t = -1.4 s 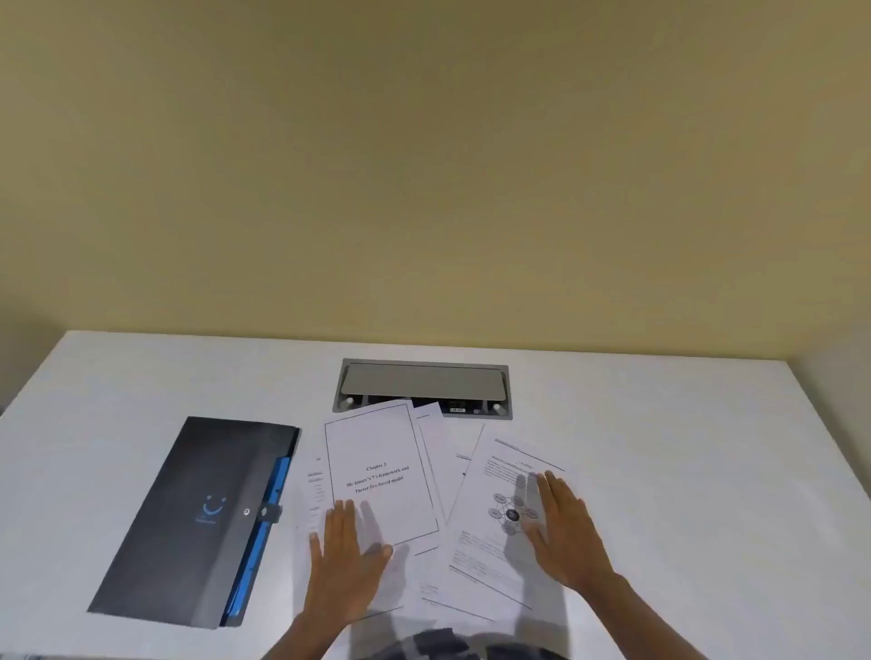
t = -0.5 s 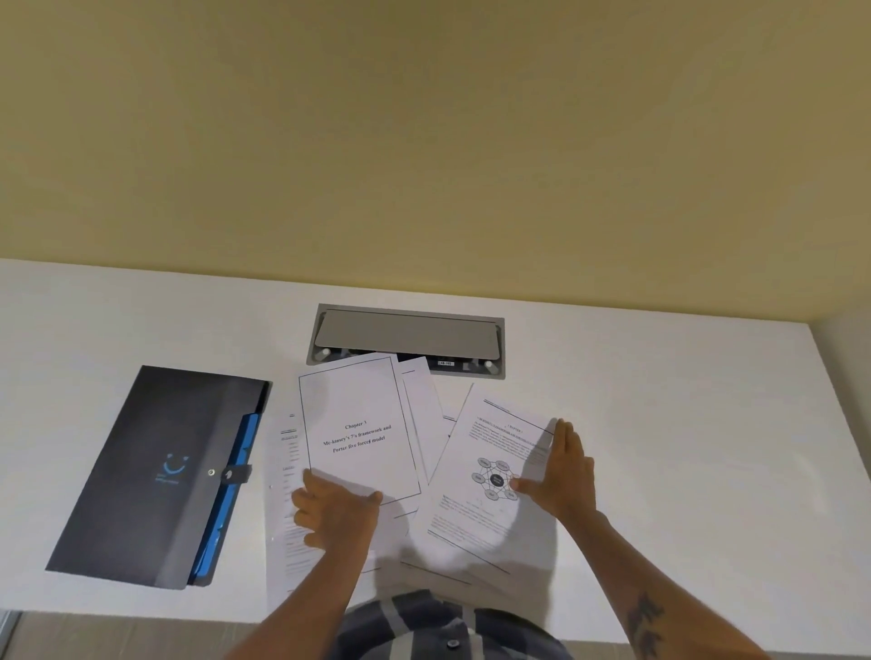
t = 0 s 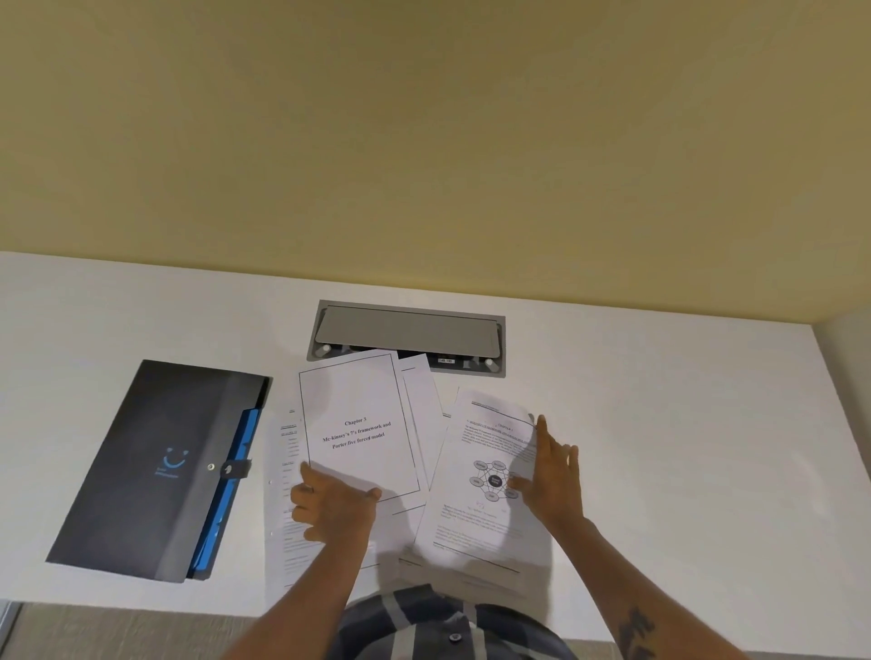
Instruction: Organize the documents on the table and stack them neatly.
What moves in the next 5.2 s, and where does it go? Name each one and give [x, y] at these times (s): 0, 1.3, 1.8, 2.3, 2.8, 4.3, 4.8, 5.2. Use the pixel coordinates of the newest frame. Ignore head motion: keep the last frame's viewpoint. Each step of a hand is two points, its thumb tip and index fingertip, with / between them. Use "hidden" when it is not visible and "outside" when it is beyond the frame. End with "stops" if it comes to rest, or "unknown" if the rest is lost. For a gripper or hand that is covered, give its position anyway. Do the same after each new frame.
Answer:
bordered chapter title sheet: [357, 431] [364, 433] [409, 485] [445, 512] [524, 506] [407, 479] [323, 524] [287, 539]
sheet with bubble diagram: [491, 480] [471, 499] [476, 511] hidden hidden hidden hidden hidden
sheet with printed table: [423, 407] [423, 407] [423, 407] [423, 407] [423, 407] [423, 407] [423, 407] [393, 469]
left hand: [383, 492]/[308, 470] [378, 500]/[319, 469] [399, 547]/[340, 495] [412, 554]/[373, 527] [398, 547]/[367, 528] [364, 469]/[339, 441] [280, 520]/[265, 514] [243, 550]/[233, 539]
right hand: [511, 477]/[547, 418] [498, 492]/[504, 476] [492, 483]/[488, 479] [479, 504]/[486, 495] [559, 498]/[566, 479] [441, 477]/[451, 456] [407, 430]/[409, 427] [403, 451]/[423, 382]

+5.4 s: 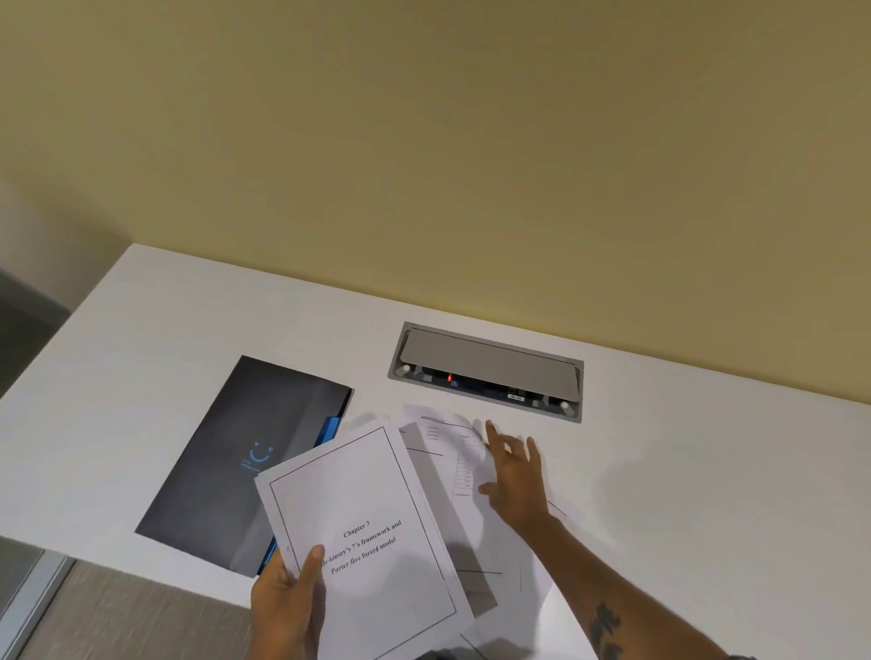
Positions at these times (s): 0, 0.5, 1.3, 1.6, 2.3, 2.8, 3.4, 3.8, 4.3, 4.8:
bordered chapter title sheet: [362, 544] [372, 526] [423, 548] [412, 551] [392, 546] [405, 538] [426, 541] [414, 552] [331, 571] [325, 559]
sheet with printed table: [471, 499] [508, 505] hidden hidden hidden hidden hidden hidden hidden hidden
sheet with circular dashed logo: [540, 578] [540, 578] [540, 578] [540, 578] [526, 571] [561, 575] [560, 613] hidden hidden hidden
sheet with resume-style text: [425, 474] [425, 474] hidden hidden hidden hidden hidden hidden [413, 508] [406, 503]
left hand: [321, 550]/[310, 537] [329, 527]/[326, 510] [377, 535]/[372, 521] [364, 551]/[358, 534] [344, 563]/[338, 543] [354, 545]/[349, 531] [374, 534]/[375, 519] [365, 563]/[364, 546] [283, 598]/[276, 581] [276, 592]/[271, 575]
right hand: [476, 484]/[490, 422] [549, 483]/[554, 484] [493, 510]/[468, 510] [504, 496]/[496, 495] [512, 572]/[564, 505] [581, 557]/[583, 565] [543, 513]/[528, 495] [464, 518]/[446, 511] [415, 499]/[464, 426] [418, 509]/[455, 437]

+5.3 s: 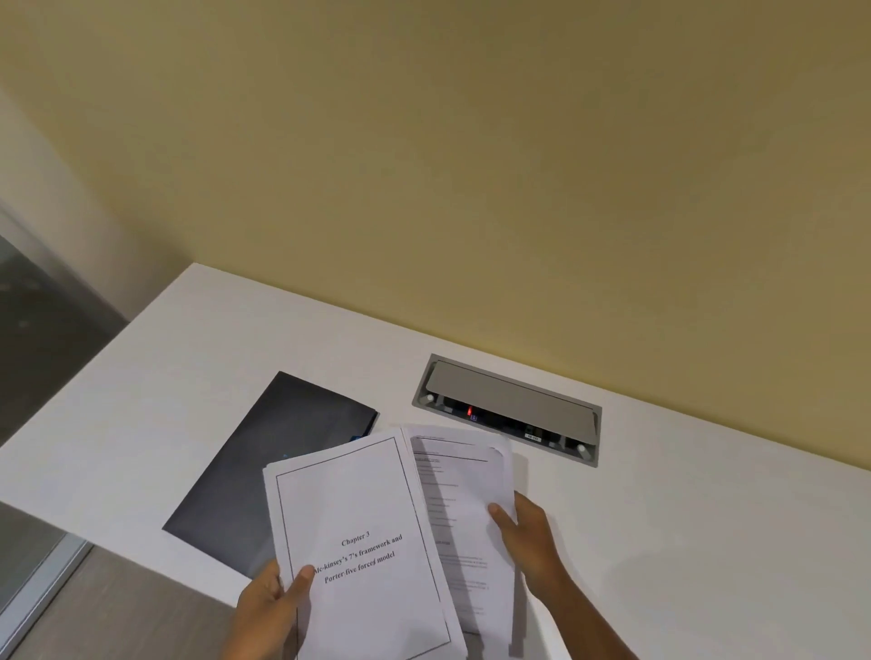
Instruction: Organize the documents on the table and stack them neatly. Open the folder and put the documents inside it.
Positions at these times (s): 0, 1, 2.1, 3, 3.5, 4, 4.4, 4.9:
black and blue folder: [274, 475] [274, 475] [274, 475] [274, 472] [277, 468] [382, 506] [479, 529] [486, 530]
bordered chapter title sheet: [359, 555] [498, 543] [522, 535] [531, 552] [542, 557] [598, 543] [623, 534] [541, 542]
left hand: [308, 573]/[305, 554] [443, 532]/[435, 506] [466, 524]/[461, 492] [316, 539]/[291, 487] [291, 514]/[294, 467] [379, 517]/[383, 475] [475, 532]/[471, 495] [494, 535]/[481, 497]
right hand: [493, 506]/[490, 496] [552, 536]/[550, 517] [556, 551]/[560, 530] [568, 569]/[569, 559] [581, 573]/[582, 562] [649, 562]/[649, 552] [675, 545]/[681, 541] [574, 522]/[577, 512]

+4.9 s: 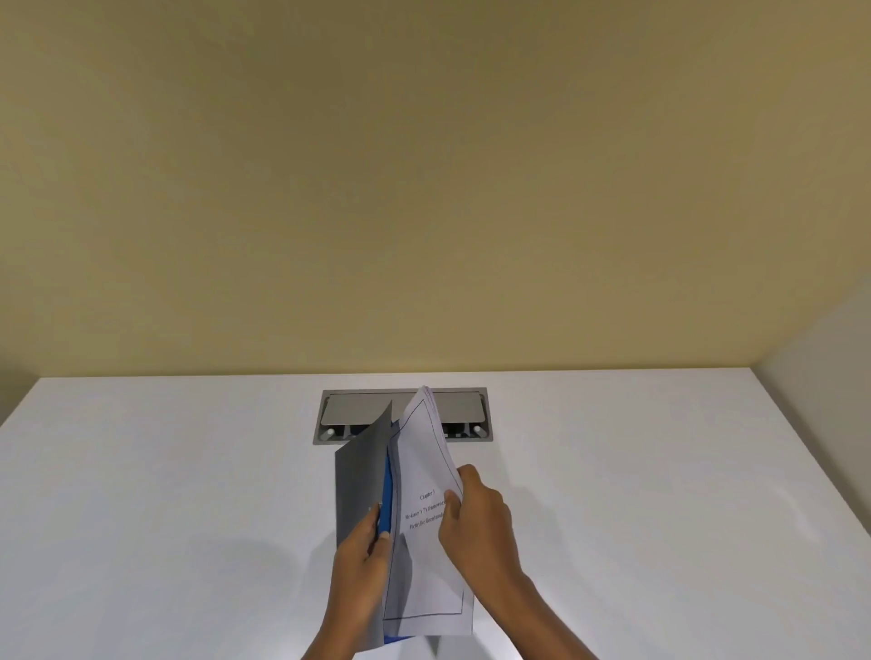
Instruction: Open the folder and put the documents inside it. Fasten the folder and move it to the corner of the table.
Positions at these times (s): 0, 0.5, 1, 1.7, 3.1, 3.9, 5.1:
black and blue folder: [381, 528] [386, 527] [387, 530] [396, 546] [389, 536] [388, 536] [352, 547]
bordered chapter title sheet: [426, 517] [408, 514] [404, 511] hidden hidden hidden hidden
left hand: [388, 529]/[374, 501] [383, 534]/[371, 508] [388, 532]/[383, 509] [456, 570]/[439, 533] [416, 593]/[398, 536] [415, 594]/[399, 534] [290, 566]/[293, 563]
right hand: [448, 489]/[452, 479] [409, 502]/[418, 479] [407, 513]/[414, 500] [494, 558]/[485, 557] [442, 527]/[448, 520] [439, 525]/[444, 516] [434, 542]/[423, 541]

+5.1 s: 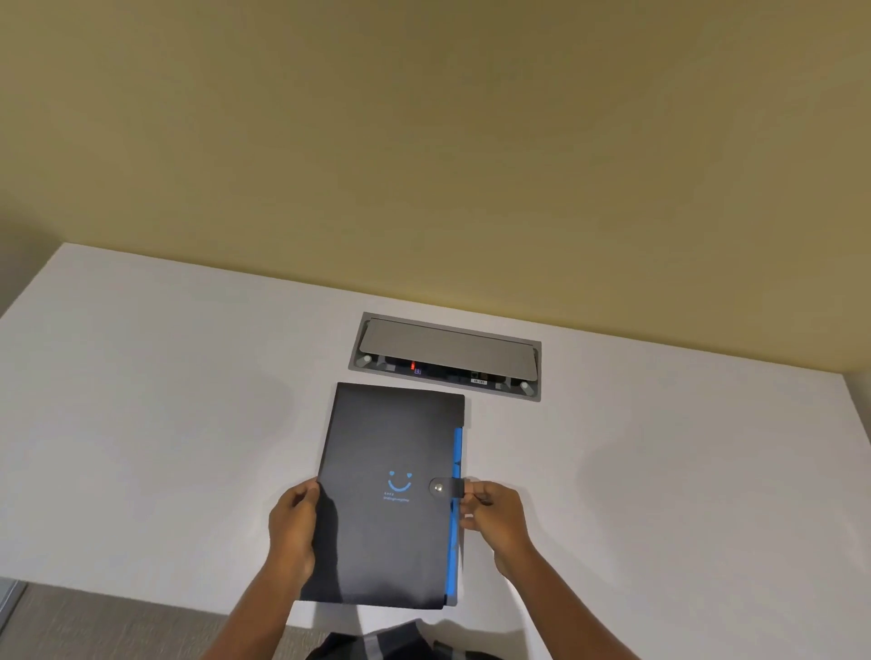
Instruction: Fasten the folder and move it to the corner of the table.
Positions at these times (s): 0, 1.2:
black and blue folder: [388, 493] [275, 367]
left hand: [317, 489]/[319, 485] [216, 360]/[219, 360]
right hand: [467, 497]/[457, 494] [322, 382]/[331, 367]

